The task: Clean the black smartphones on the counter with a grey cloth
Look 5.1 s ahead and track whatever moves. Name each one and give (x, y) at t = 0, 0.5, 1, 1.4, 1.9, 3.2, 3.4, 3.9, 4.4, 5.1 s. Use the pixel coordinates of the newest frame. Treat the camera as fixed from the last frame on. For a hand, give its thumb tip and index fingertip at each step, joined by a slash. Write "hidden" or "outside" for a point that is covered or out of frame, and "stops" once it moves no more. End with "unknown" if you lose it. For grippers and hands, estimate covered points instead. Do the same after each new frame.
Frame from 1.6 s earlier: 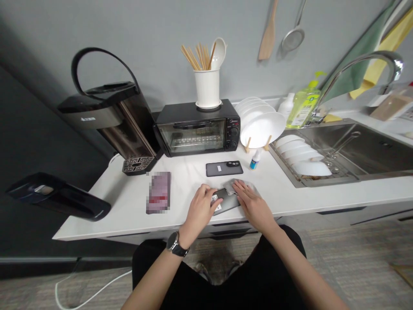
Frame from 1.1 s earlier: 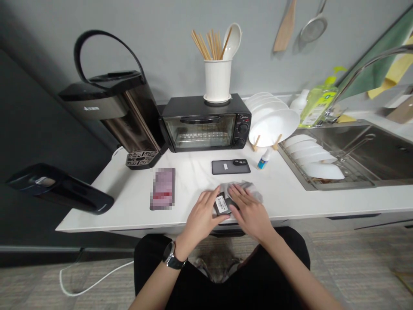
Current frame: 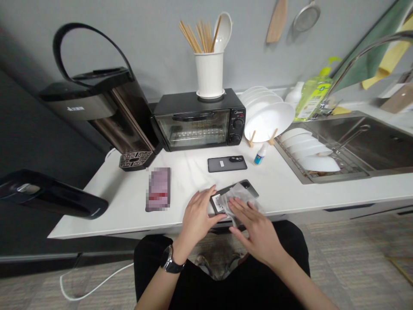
grey cleaning cloth: (238, 199) (228, 193) (250, 189) (226, 198) (251, 189) (248, 197) (247, 191) (249, 199) (229, 202) (228, 201)
right hand: (231, 226)/(227, 203) (204, 221)/(213, 193) (244, 201)/(246, 181) (203, 237)/(209, 202) (233, 201)/(241, 179) (242, 211)/(240, 191) (230, 202)/(236, 182) (241, 214)/(240, 192) (208, 229)/(211, 201) (207, 235)/(210, 203)

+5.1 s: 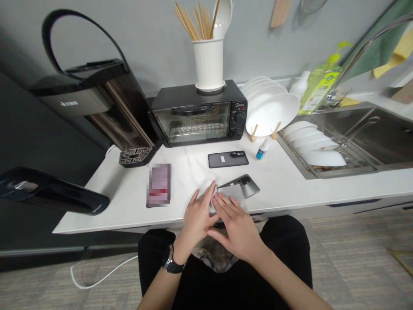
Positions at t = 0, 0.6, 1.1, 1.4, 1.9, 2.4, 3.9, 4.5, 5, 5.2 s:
grey cleaning cloth: (229, 197) (230, 194) (251, 186) (234, 199) (229, 199) (232, 192) (238, 195) (243, 190) (250, 192) (256, 194)
left hand: (217, 210)/(216, 181) (219, 209)/(217, 181) (222, 208)/(218, 181) (220, 209)/(217, 180) (219, 209)/(218, 180) (219, 209)/(217, 179) (223, 210)/(219, 181) (225, 210)/(218, 181) (224, 209)/(220, 182) (227, 209)/(220, 185)
right hand: (208, 231)/(211, 199) (206, 222)/(212, 192) (229, 199)/(239, 176) (217, 229)/(217, 202) (206, 227)/(212, 195) (211, 212)/(219, 186) (222, 216)/(224, 188) (221, 212)/(228, 183) (232, 212)/(232, 187) (246, 201)/(239, 186)

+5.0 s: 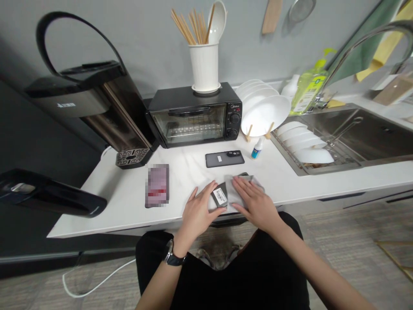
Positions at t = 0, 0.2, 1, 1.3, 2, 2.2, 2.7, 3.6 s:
grey cleaning cloth: (245, 190) (251, 192) (241, 175) (231, 187) (236, 182) (248, 179) (246, 179) (228, 185)
left hand: (220, 207)/(216, 181) (224, 207)/(217, 184) (221, 198)/(221, 193) (217, 199)/(220, 200) (219, 198)/(221, 198) (222, 197)/(222, 194) (222, 197)/(223, 193) (215, 199)/(219, 201)
right hand: (228, 210)/(227, 185) (242, 199)/(235, 184) (236, 183)/(229, 175) (221, 193)/(219, 187) (224, 191)/(223, 180) (240, 174)/(238, 180) (236, 178)/(236, 183) (215, 195)/(209, 189)

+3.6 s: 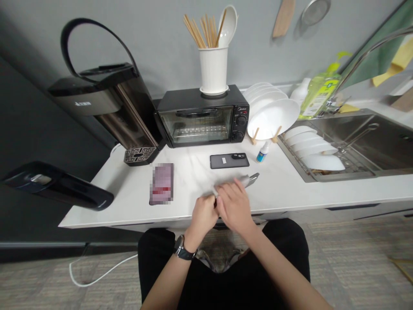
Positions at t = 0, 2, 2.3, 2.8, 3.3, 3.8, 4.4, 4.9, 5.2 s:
grey cleaning cloth: (232, 186) (218, 196) (250, 185) (249, 183) (235, 190) (221, 195) (229, 187) (224, 192) (246, 183)
right hand: (218, 195)/(212, 189) (212, 204)/(206, 193) (248, 174)/(246, 183) (245, 178)/(243, 185) (229, 190)/(228, 190) (213, 202)/(208, 196) (212, 203)/(205, 193) (214, 201)/(207, 190) (240, 180)/(239, 185)

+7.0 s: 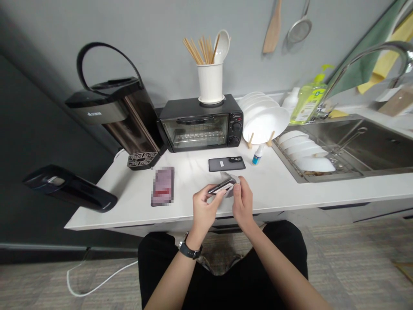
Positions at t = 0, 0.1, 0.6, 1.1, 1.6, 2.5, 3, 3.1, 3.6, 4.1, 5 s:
dark grey glossy smartphone with white label: (221, 186) (225, 184) (234, 182) (231, 183) (229, 186) (230, 182) (230, 187) (230, 187) (230, 185) (229, 188) (232, 185)
grey cleaning cloth: (233, 183) (233, 181) (241, 173) (225, 179) (220, 182) (232, 176) (229, 179) (227, 172) (232, 177) (230, 183) (243, 177)
left hand: (225, 189)/(224, 190) (227, 186)/(226, 187) (230, 188)/(233, 186) (227, 191)/(229, 196) (226, 192)/(229, 197) (228, 191)/(232, 191) (228, 191)/(230, 197) (229, 191)/(230, 197) (230, 190)/(231, 193) (228, 192)/(230, 196) (231, 189)/(236, 184)
right hand: (236, 183)/(232, 190) (239, 182)/(234, 189) (252, 175)/(243, 182) (220, 179)/(221, 177) (220, 182)/(219, 181) (234, 166)/(238, 176) (230, 171)/(230, 175) (232, 165)/(233, 175) (236, 168)/(235, 173) (230, 181)/(225, 177) (249, 168)/(248, 180)

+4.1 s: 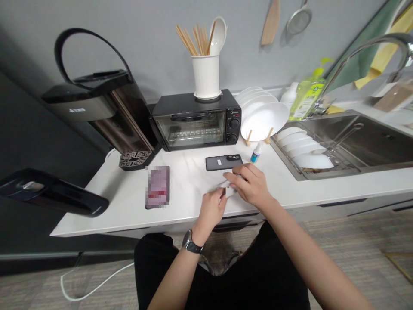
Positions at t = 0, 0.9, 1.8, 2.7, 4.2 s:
grey cleaning cloth: (230, 184) (243, 177) (223, 169) (235, 186) (252, 183)
left hand: (227, 193)/(229, 196) (230, 189)/(235, 185) (226, 191)/(227, 194) stops
right hand: (230, 182)/(224, 178) (249, 168)/(248, 181) (227, 160)/(229, 171) (235, 179)/(232, 186) (258, 170)/(254, 184)

